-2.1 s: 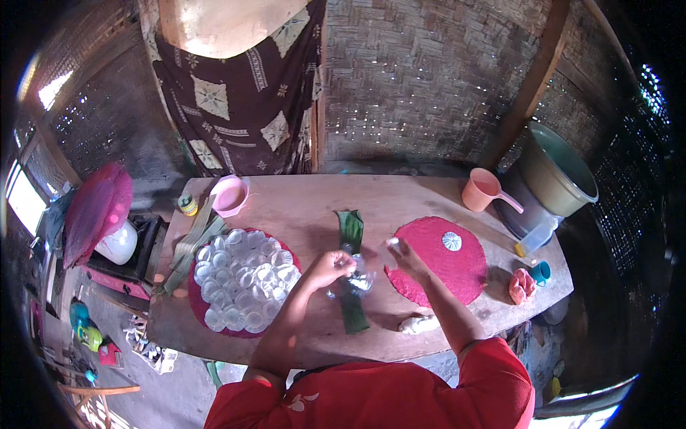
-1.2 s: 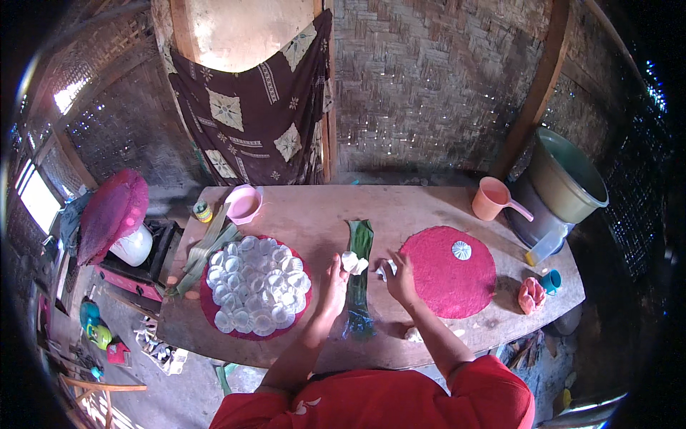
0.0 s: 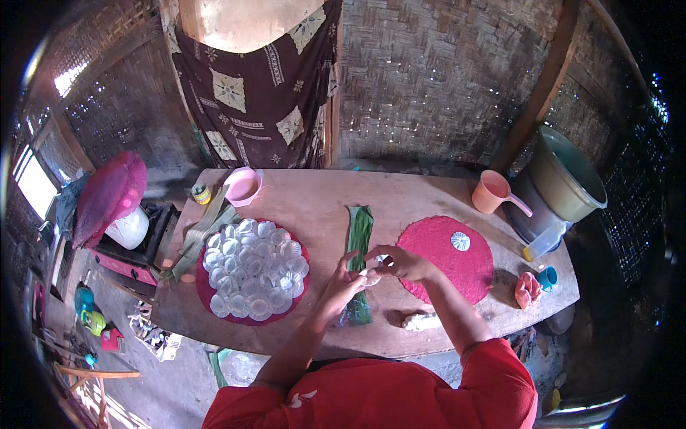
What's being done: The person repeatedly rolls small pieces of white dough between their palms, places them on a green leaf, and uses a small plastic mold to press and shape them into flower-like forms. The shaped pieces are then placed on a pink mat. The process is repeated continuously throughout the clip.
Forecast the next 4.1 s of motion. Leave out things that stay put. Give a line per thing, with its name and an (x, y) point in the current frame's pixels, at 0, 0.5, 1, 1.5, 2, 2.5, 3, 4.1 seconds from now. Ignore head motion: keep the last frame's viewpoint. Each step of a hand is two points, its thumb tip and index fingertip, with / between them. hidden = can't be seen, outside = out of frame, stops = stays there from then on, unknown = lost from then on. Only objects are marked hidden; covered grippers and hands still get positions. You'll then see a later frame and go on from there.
pleated white dough flower: (460, 241) (460, 241) (460, 241) (460, 241) (466, 227) (377, 251) (305, 269) (211, 262)
thin white dough piece: (367, 272) (367, 268) (405, 271) (461, 242) hidden hidden hidden hidden
left hand: (364, 277)/(355, 252) (355, 257)/(353, 248) (369, 270)/(367, 264) (401, 294)/(400, 276) (416, 293)/(412, 272) (344, 239)/(358, 239) (286, 276)/(273, 258) (184, 327)/(175, 319)
right hand: (369, 274)/(367, 261) (390, 273)/(375, 259) (408, 280)/(409, 263) (473, 254)/(461, 239) (475, 246)/(465, 228) (402, 268)/(382, 247) (309, 275)/(302, 233) (214, 277)/(205, 246)

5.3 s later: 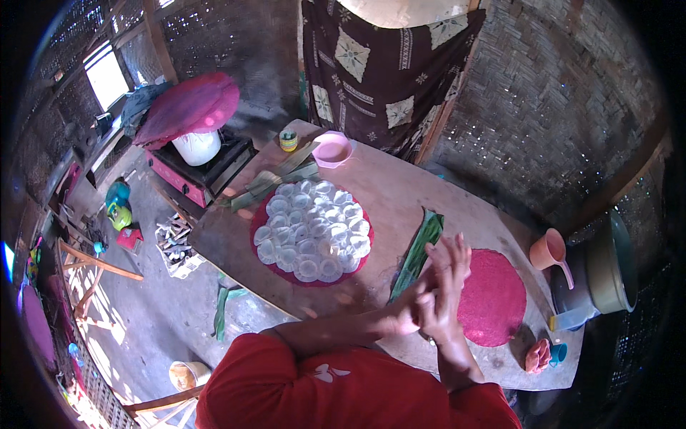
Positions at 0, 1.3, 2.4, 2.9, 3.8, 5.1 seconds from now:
small white dough lump: hidden (402, 316) (407, 281) (419, 269) (438, 231) (439, 237)
clear plastic mold plate: hidden hidden (406, 267) (412, 272) (433, 220) (431, 261)
left hand: (439, 274)/(451, 259) (414, 281)/(430, 288) (411, 254)/(425, 260) (414, 317)/(416, 300) (415, 318)/(415, 302) (414, 249)/(403, 225)
right hand: (414, 294)/(432, 255) (457, 296)/(437, 264) (418, 278)/(425, 271) (412, 278)/(427, 260) (429, 228)/(442, 214) (429, 242)/(433, 233)

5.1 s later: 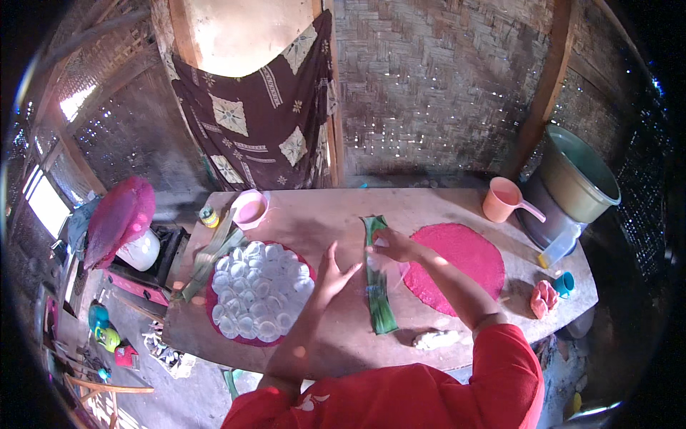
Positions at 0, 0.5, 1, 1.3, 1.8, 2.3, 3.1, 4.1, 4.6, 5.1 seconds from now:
small white dough lump: (381, 242) (416, 239) (399, 255) (400, 271) (401, 275) (401, 275) (401, 275) (387, 295) (380, 283) (380, 259)
pleated white dough flower: hidden (398, 262) (381, 270) (367, 270) (381, 271) (386, 286) (453, 257) stops
clear plastic mold plate: (382, 268) (379, 327) (379, 327) (379, 327) (379, 327) (379, 327) (379, 327) (369, 277) (366, 282) (357, 250)
left hand: (359, 265)/(338, 248) (365, 248)/(377, 247) (383, 272)/(381, 263) (355, 259)/(363, 257) (347, 256)/(371, 258) (371, 259)/(384, 275) (346, 264)/(361, 271) (341, 268)/(340, 272) (393, 334)/(389, 317) (397, 338)/(389, 321)
right hand: (371, 251)/(373, 241) (411, 242)/(409, 238) (397, 253)/(394, 255) (393, 267)/(394, 260) (399, 258)/(392, 259) (397, 270)/(396, 261) (453, 248)/(451, 251) (407, 270)/(380, 278) (375, 286)/(381, 274) (372, 264)/(381, 244)

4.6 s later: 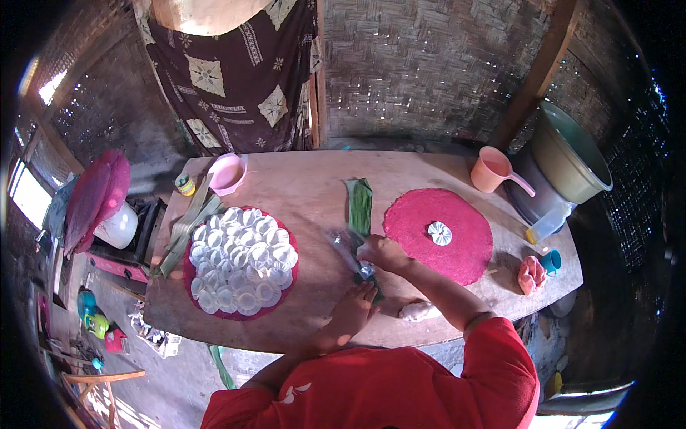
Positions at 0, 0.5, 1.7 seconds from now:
small white dough lump: (364, 253) (364, 229) (397, 234)
clear plastic mold plate: (349, 252) (340, 218) (368, 300)
left hand: (379, 308)/(373, 289) (382, 312)/(374, 294) (374, 238)/(379, 239)
right hand: (358, 257)/(365, 244) (355, 233)/(365, 212) (393, 236)/(392, 239)

